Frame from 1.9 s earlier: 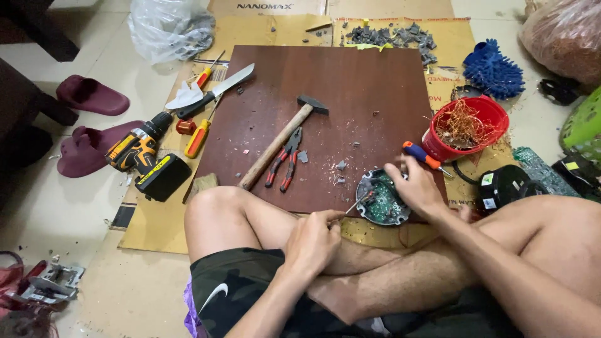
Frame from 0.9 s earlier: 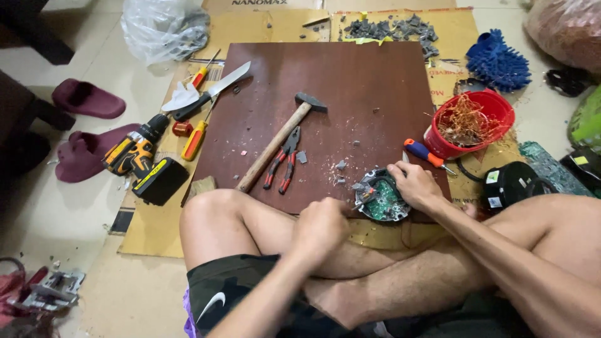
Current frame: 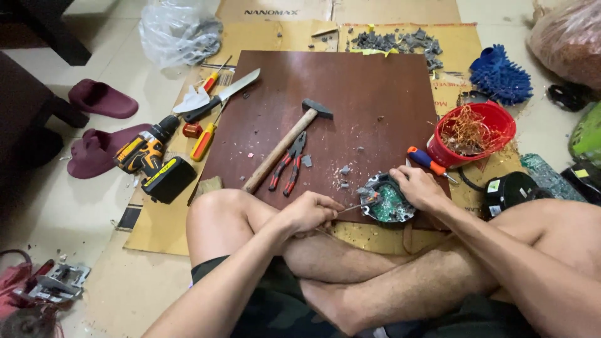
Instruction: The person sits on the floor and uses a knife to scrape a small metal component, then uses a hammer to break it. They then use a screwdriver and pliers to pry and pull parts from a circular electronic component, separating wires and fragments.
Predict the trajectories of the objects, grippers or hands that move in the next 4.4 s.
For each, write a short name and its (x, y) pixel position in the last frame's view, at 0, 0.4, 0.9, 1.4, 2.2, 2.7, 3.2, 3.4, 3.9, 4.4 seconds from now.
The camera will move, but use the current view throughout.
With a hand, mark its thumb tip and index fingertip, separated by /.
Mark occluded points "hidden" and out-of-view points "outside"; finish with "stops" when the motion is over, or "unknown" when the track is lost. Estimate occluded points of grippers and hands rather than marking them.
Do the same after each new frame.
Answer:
round black housing with green circuit board: (387, 199) (384, 200) (382, 200) (373, 214) (371, 214) (373, 212) (374, 213) (374, 214) (371, 212) (376, 187)
blue-handled flat screwdriver: (344, 210) (354, 208) (352, 210) (355, 214) (339, 225) (337, 215) (336, 219) (337, 221) (351, 217) (314, 187)
left hand: (332, 215)/(340, 211) (345, 217)/(354, 210) (339, 223)/(348, 221) (342, 228)/(354, 225) (325, 241)/(326, 236) (321, 224)/(333, 225) (317, 228)/(326, 226) (312, 239)/(325, 229) (329, 227)/(349, 220) (312, 206)/(315, 190)
right hand: (391, 171)/(389, 179) (389, 172)/(388, 181) (390, 172)/(389, 180) (385, 184)/(382, 192) (388, 184)/(387, 194) (390, 185)/(389, 193) (389, 184)/(389, 193) (389, 185)/(389, 192) (386, 185)/(385, 194) (386, 165)/(401, 169)

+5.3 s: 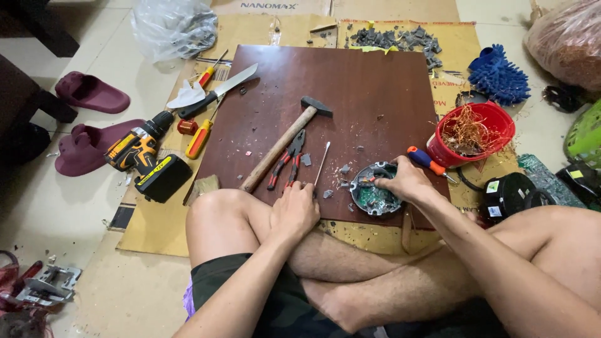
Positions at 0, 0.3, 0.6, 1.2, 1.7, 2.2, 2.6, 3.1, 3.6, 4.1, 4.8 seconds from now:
round black housing with green circuit board: (377, 191) (378, 193) (378, 192) (374, 198) (374, 198) (374, 198) (373, 204) (370, 207) (375, 188) stops
blue-handled flat screwdriver: (318, 175) (319, 176) (319, 175) (323, 174) (322, 175) (323, 174) (322, 174) (322, 175) (327, 182) (322, 158) (331, 176)
left hand: (312, 202)/(310, 196) (313, 204)/(310, 196) (314, 203)/(310, 194) (314, 201)/(309, 195) (314, 200)/(309, 194) (314, 201)/(310, 196) (314, 201)/(310, 195) (315, 202)/(311, 195) (310, 203)/(311, 193) (309, 186)/(311, 175) (269, 155)/(272, 153)
right hand: (375, 183)/(392, 166) (374, 187)/(389, 167) (372, 188)/(390, 169) (368, 192)/(388, 177) (369, 192)/(391, 179) (368, 192)/(389, 178) (366, 200)/(382, 183) (365, 203)/(380, 186) (372, 180)/(394, 171) (378, 177)/(400, 173) (377, 178)/(399, 173)

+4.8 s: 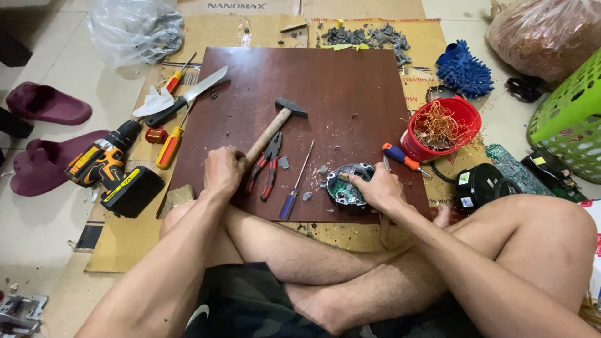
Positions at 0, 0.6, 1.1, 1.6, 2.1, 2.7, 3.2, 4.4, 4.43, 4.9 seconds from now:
round black housing with green circuit board: (352, 187) (354, 187) (357, 186) (363, 194) (358, 194) (360, 201) (366, 197) (369, 157) stops
red and black pliers: (267, 163) (267, 163) (272, 158) (317, 187) (351, 205) (341, 215) (359, 222) (334, 221) (334, 223) (344, 236)
left hand: (243, 161)/(246, 158) (173, 136)/(141, 119) (276, 181)/(258, 164) (316, 204)/(307, 204) (341, 224)/(331, 222) (331, 213)/(328, 202) (359, 235)/(343, 231) (343, 222)/(344, 229) (343, 222)/(343, 229) (356, 240)/(357, 239)
right hand: (353, 177)/(375, 171) (354, 178)/(375, 173) (370, 176)/(378, 174) (378, 199)/(396, 184) (366, 200)/(385, 186) (357, 169)/(362, 180) (388, 169)/(384, 186) (364, 183)/(356, 169) (364, 184)/(355, 174) (369, 188)/(361, 187)

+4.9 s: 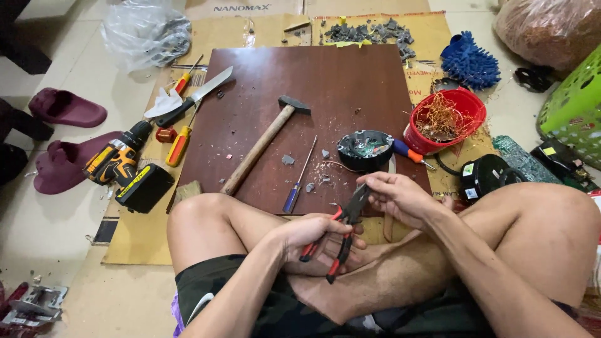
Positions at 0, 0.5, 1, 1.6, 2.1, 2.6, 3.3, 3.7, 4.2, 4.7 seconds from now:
round black housing with green circuit board: (365, 150) (365, 150) (356, 157) (357, 163) (357, 163) (358, 172) (349, 176) stops
blue-handled flat screwdriver: (300, 176) (300, 176) (300, 176) (307, 170) (333, 189) (332, 194) (338, 201) (334, 204) (342, 196) (339, 201)
red and black pliers: (342, 225) (287, 182) (266, 164) (262, 173) stops
left hand: (355, 230)/(357, 230) (297, 189)/(297, 197) (290, 186)/(282, 176) (306, 189)/(310, 182) (326, 209)/(336, 192) (331, 212)/(334, 201) (333, 232)/(336, 207) (337, 243)/(335, 209) (344, 214)/(347, 201) (340, 218)/(342, 205)
right hand: (368, 181)/(360, 180) (433, 119)/(445, 108) (368, 166)/(379, 171) (373, 174)/(384, 165) (367, 172)/(383, 170) (369, 184)/(378, 190) (376, 158)/(374, 159) (374, 159)/(372, 161) stops

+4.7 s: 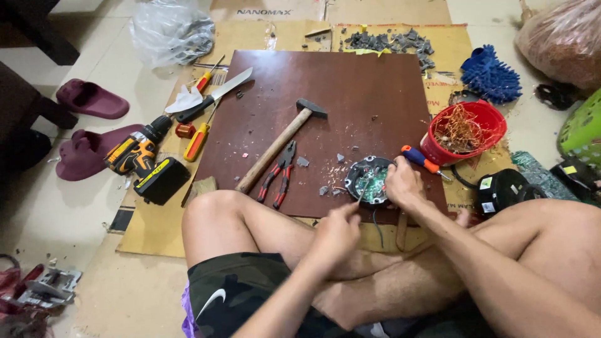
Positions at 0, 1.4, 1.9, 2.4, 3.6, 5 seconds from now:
round black housing with green circuit board: (371, 181) (369, 186) (368, 186) (368, 189) (378, 189) (378, 192)
left hand: (355, 220)/(357, 207) (340, 236)/(349, 218) (349, 221)/(352, 223) (357, 227)/(359, 211) (359, 220)/(361, 211) (333, 213)/(342, 210)
right hand: (389, 167)/(386, 165) (378, 161)/(377, 162) (371, 162)/(370, 165) (377, 164)/(376, 168) (389, 166)/(389, 170) (384, 166)/(386, 169)

